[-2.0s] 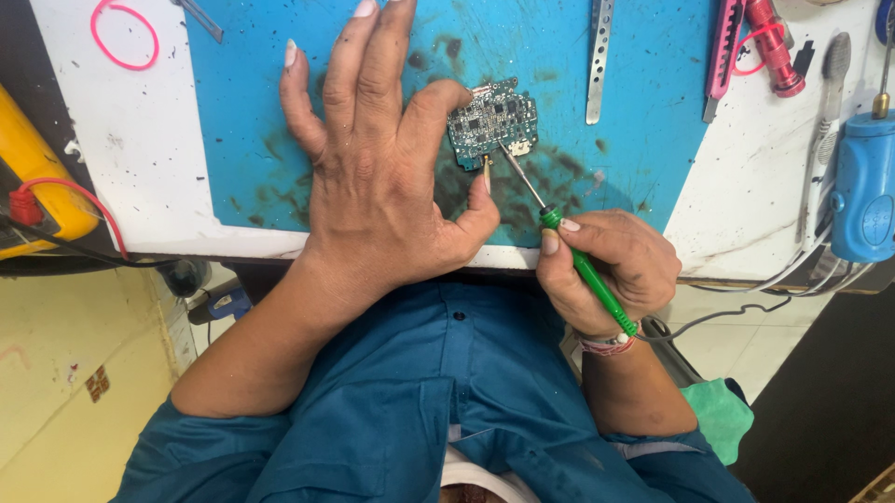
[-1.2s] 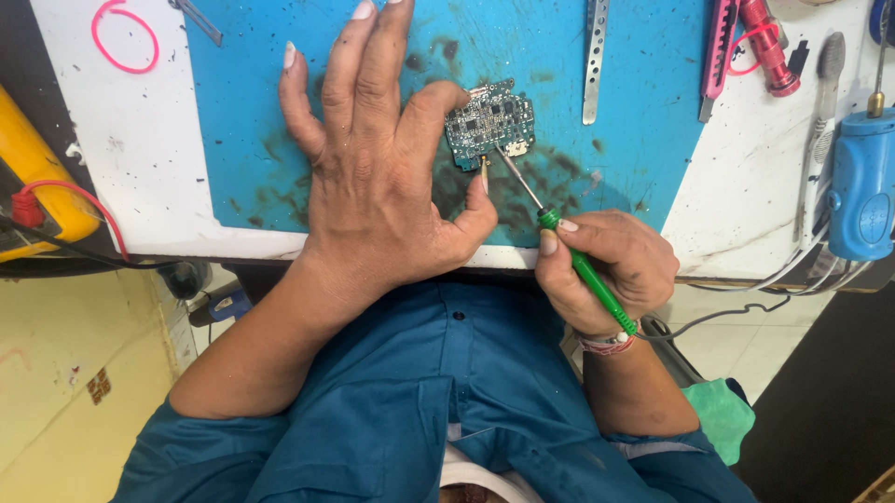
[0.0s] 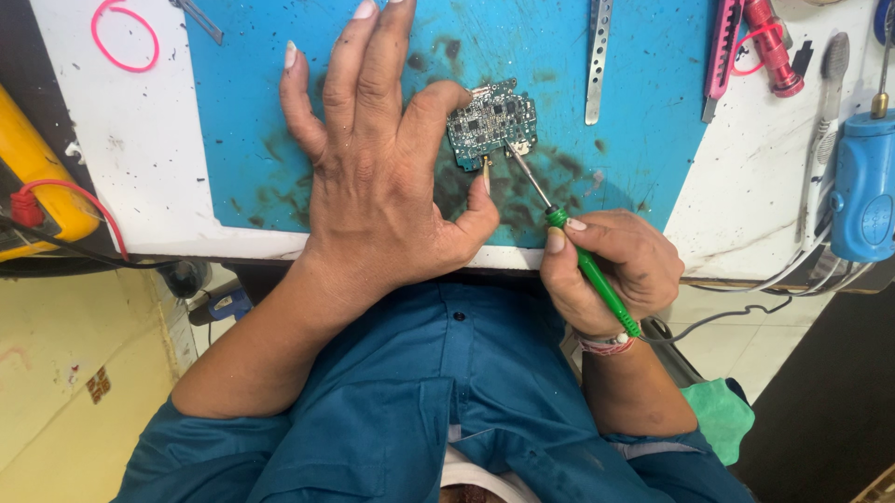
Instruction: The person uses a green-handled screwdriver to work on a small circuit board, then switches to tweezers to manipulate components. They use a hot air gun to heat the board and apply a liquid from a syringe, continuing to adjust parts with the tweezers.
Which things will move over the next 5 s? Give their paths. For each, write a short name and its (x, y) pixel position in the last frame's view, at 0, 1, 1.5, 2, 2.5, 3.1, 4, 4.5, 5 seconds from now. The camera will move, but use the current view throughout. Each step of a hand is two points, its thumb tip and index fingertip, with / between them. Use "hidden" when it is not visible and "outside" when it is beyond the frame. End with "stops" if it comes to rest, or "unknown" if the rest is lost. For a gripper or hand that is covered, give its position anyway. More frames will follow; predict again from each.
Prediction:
green-handled soldering iron: (572, 239) (569, 238) (570, 238) (571, 237) (576, 237) (577, 235) (702, 287) hidden hidden
small circuit board: (492, 124) (491, 125) (491, 126) (492, 124) (493, 124) (493, 122) (492, 114) (503, 108) (501, 108)
left hand: (480, 176)/(453, 108) (482, 175)/(455, 107) (481, 176)/(454, 106) (482, 176)/(455, 105) (482, 175)/(455, 106) (482, 173)/(455, 103) (476, 171)/(446, 94) (488, 159)/(459, 84) (484, 165)/(457, 82)
right hand: (560, 226)/(578, 227) (557, 226)/(575, 227) (558, 226)/(577, 226) (558, 226)/(577, 227) (563, 223)/(580, 224) (565, 221)/(581, 221) (704, 267)/(711, 263) unknown

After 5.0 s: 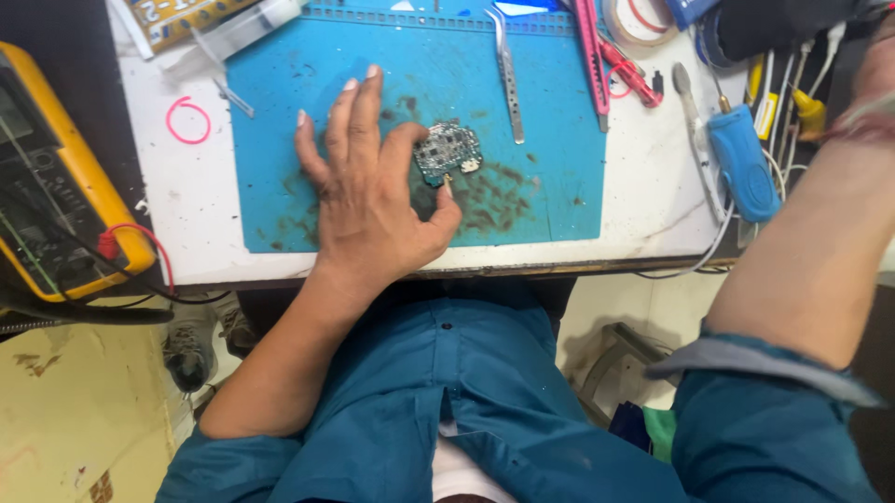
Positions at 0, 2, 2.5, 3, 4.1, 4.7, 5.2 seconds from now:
small circuit board: (447, 152) (434, 149) (431, 158) (429, 156) (422, 153) (420, 148) (429, 152)
perforated metal tweezers: (506, 71) (506, 71) (506, 71) (458, 26) (487, 127) (466, 154) (516, 19)
left hand: (443, 192)/(416, 140) (429, 190)/(402, 135) (423, 192)/(405, 136) (427, 190)/(403, 136) (416, 188)/(395, 141) (422, 179)/(407, 174) (464, 191)/(385, 140)

